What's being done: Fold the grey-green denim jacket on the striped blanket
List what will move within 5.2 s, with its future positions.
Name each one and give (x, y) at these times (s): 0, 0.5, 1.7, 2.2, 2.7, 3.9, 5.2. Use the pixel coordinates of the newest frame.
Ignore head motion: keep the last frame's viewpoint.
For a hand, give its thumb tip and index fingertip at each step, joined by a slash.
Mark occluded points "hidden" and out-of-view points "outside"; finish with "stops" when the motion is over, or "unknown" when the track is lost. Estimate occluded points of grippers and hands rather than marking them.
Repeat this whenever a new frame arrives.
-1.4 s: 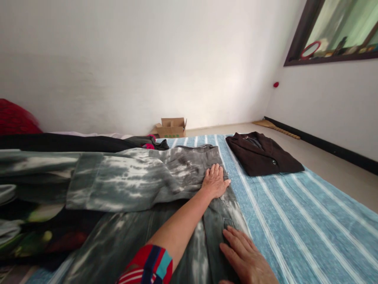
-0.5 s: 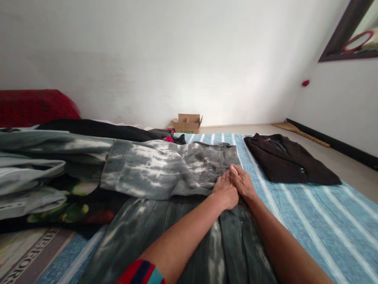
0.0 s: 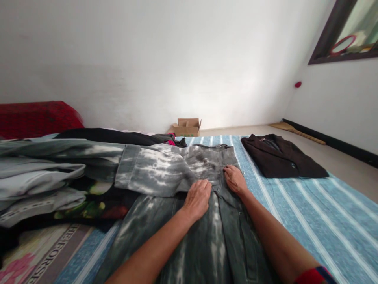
grey-green tie-dye denim jacket: (186, 201) (186, 199) (184, 205) (185, 204) (186, 206) (185, 210) (185, 212)
left hand: (205, 194)/(212, 190) (210, 190)/(211, 195) (144, 170)/(140, 166) (120, 152)/(117, 147) (110, 172)/(107, 165) (138, 174)/(136, 166) (126, 169)/(125, 163)
right hand: (226, 172)/(222, 171) (220, 174)/(222, 171) (219, 177)/(221, 169) (218, 177)/(221, 169) (214, 180)/(220, 169) (217, 183)/(219, 172) (215, 191)/(217, 196)

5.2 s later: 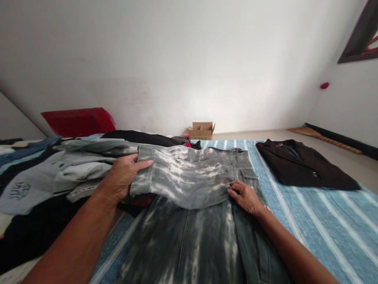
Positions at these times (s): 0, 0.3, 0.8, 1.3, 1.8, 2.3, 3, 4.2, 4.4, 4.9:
grey-green tie-dye denim jacket: (201, 207) (201, 206) (198, 203) (203, 209) (203, 210) (206, 212) (205, 205) (212, 193) stops
left hand: (156, 163)/(154, 158) (159, 160)/(157, 155) (254, 207)/(254, 212) outside outside outside (239, 269)/(237, 234) (232, 159)/(230, 156) (224, 158)/(226, 160) (224, 157)/(225, 158)

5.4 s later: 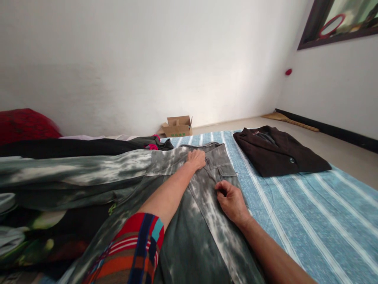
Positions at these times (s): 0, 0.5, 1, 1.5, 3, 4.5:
grey-green tie-dye denim jacket: (188, 207) (186, 212) (182, 222) (177, 225) (170, 231) (170, 231)
left hand: (204, 160)/(202, 158) (217, 177)/(212, 171) (216, 177)/(213, 168) (202, 222)/(195, 199) outside outside
right hand: (220, 194)/(216, 192) (222, 197)/(217, 195) (210, 203)/(213, 207) (210, 205)/(214, 207) (198, 221)/(204, 198) (194, 221)/(200, 198)

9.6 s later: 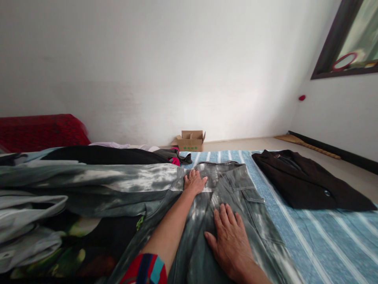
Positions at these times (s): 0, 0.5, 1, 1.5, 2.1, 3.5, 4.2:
left hand: (205, 177)/(198, 172) (210, 173)/(200, 167) (211, 174)/(201, 168) (211, 178)/(201, 171) (213, 187)/(202, 179) (201, 244)/(193, 220) outside/(186, 257)

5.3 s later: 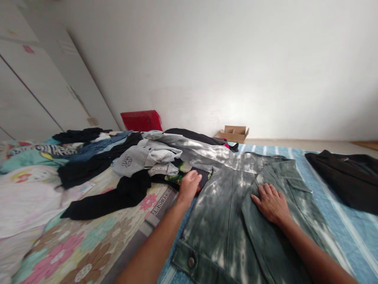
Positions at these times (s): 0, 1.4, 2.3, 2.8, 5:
grey-green tie-dye denim jacket: (245, 205) (252, 214) (256, 215) (273, 217) (282, 235)
left hand: (202, 177)/(199, 173) (258, 212)/(267, 198) (195, 222)/(199, 217) (261, 259)/(260, 254) outside
right hand: (253, 196)/(259, 187) (262, 181)/(271, 171) (257, 161)/(266, 165) (298, 150)/(303, 152) (325, 177)/(330, 181)

